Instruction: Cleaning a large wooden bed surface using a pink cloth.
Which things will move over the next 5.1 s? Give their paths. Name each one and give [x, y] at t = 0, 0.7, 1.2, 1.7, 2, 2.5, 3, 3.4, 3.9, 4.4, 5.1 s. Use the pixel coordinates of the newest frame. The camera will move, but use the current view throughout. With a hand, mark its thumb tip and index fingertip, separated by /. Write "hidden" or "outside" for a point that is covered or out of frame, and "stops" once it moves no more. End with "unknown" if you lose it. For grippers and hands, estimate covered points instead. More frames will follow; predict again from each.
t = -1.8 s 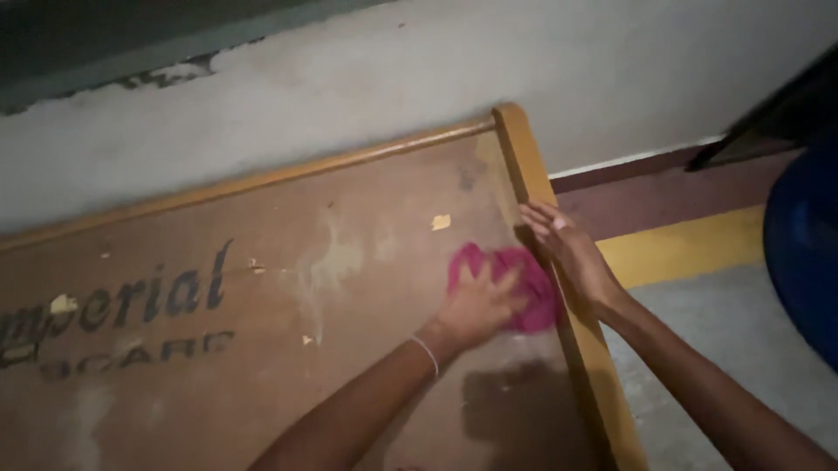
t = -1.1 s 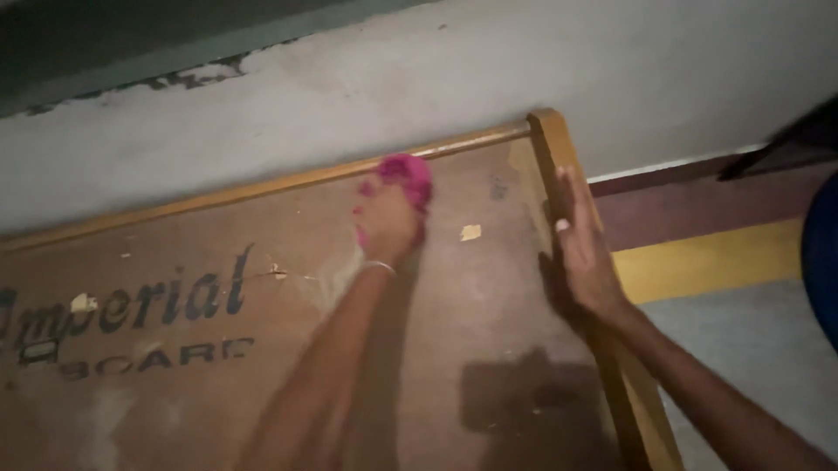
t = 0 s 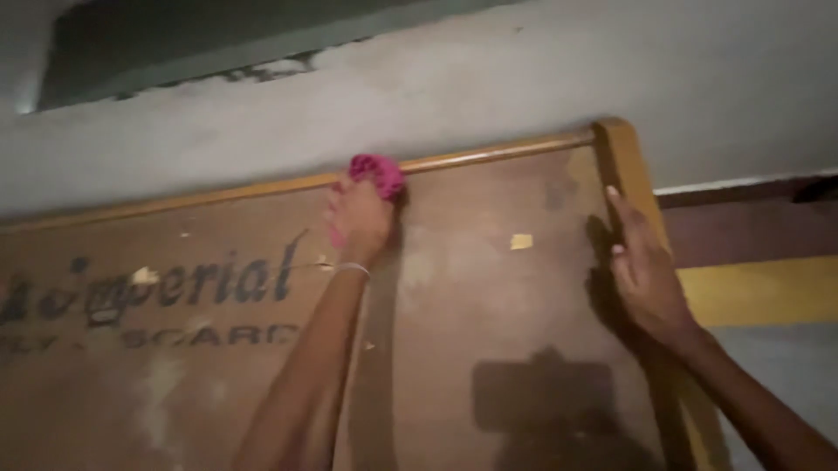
pink cloth: [369, 191] [363, 195] [345, 235] [396, 342] [307, 247] [316, 311] [299, 311] [336, 358] [257, 338] [197, 331] [261, 255]
left hand: [391, 198]/[375, 189] [387, 236]/[366, 205] [356, 269]/[348, 242] [384, 362]/[393, 340] [322, 272]/[324, 242] [322, 329]/[333, 306] [317, 337]/[319, 326] [353, 389]/[359, 370] [257, 363]/[254, 353] [230, 345]/[213, 324] [276, 284]/[287, 263]
right hand: [620, 252]/[618, 187] [609, 244]/[609, 193] [599, 265]/[596, 212] [582, 249]/[581, 199] [522, 191]/[519, 136] [390, 240]/[376, 196] [394, 235]/[386, 199] [375, 246]/[362, 209] [409, 233]/[397, 200] [399, 219]/[385, 201] [397, 181]/[408, 199]

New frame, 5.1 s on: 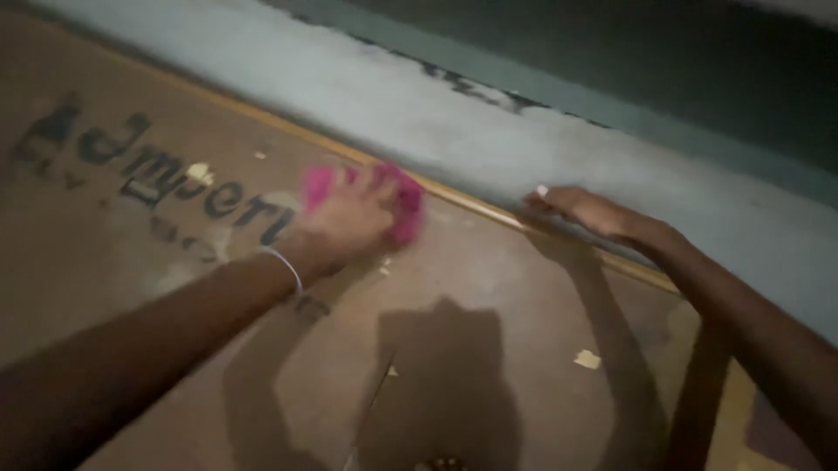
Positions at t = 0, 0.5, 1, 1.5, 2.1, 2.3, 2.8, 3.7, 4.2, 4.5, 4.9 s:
pink cloth: [365, 204] [595, 239] [386, 177] [476, 282] [361, 206] [426, 281] [386, 233] [367, 283] [287, 273] [233, 304] [288, 334]
left hand: [372, 242]/[386, 222] [606, 263]/[618, 241] [386, 204]/[407, 185] [471, 302]/[491, 279] [338, 244]/[335, 216] [425, 308]/[437, 285] [327, 278]/[328, 253] [372, 326]/[368, 285] [266, 301]/[250, 280] [246, 332]/[244, 311] [285, 359]/[270, 324]
right hand: [545, 194]/[532, 208] [583, 171]/[573, 201] [500, 179]/[499, 194] [467, 201]/[452, 210] [470, 182]/[460, 176] [467, 192]/[464, 177] [469, 213]/[472, 190] [446, 208]/[452, 180] [390, 196]/[392, 191] [328, 209]/[337, 198] [339, 215]/[348, 202]

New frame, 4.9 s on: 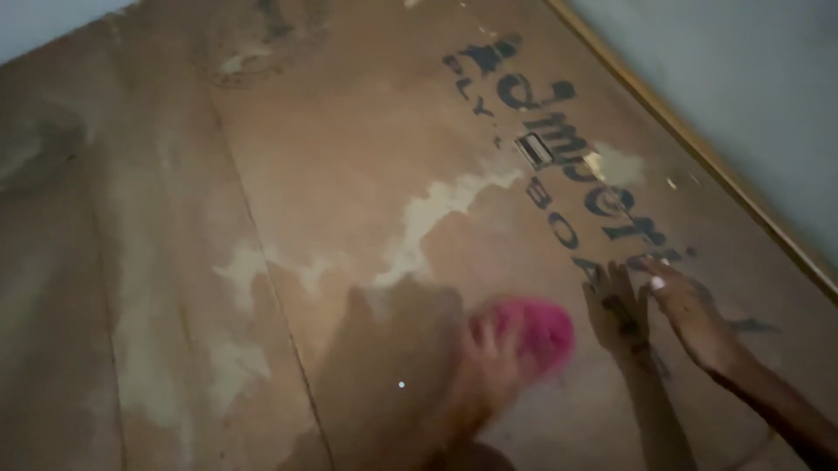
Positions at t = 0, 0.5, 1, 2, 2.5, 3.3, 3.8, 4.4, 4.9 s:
pink cloth: [521, 339] [440, 201] [458, 252] [306, 293] [271, 326] [285, 170] [358, 291] [280, 211] [327, 378]
left hand: [505, 358]/[510, 319] [432, 230]/[457, 193] [463, 266]/[479, 242] [283, 277]/[293, 251] [298, 339]/[300, 304] [312, 199]/[319, 175] [376, 315]/[397, 302] [306, 230]/[315, 193] [330, 406]/[354, 382]
right hand: [659, 279]/[649, 265] [651, 270]/[637, 257] [625, 261]/[613, 241] [315, 295]/[337, 231] [355, 294]/[353, 260] [441, 266]/[428, 248] [430, 239]/[432, 203] [448, 255]/[466, 238] [401, 242]/[422, 225]

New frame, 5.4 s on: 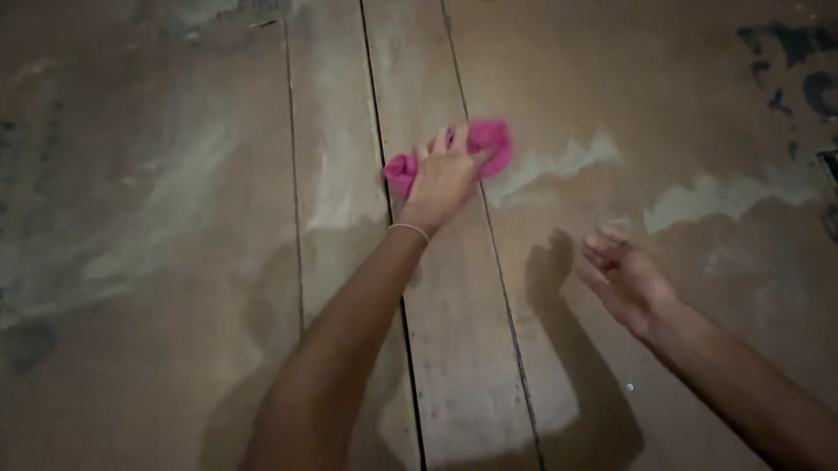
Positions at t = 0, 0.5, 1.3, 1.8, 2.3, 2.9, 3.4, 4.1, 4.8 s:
pink cloth: [449, 158] [477, 324] [418, 234] [435, 207] [341, 223] [274, 229] [293, 248] [309, 351] [358, 326]
left hand: [470, 184]/[488, 161] [476, 354]/[503, 335] [440, 237]/[455, 211] [449, 224]/[471, 204] [358, 240]/[386, 205] [276, 260]/[288, 222] [276, 278]/[300, 254] [296, 372]/[319, 370] [352, 350]/[369, 343]
right hand: [602, 243]/[601, 233] [598, 255]/[597, 233] [544, 255]/[535, 227] [509, 161]/[502, 142] [426, 200]/[413, 179] [334, 209]/[323, 201] [356, 249]/[345, 230] [384, 330]/[376, 312] [443, 363]/[448, 342]

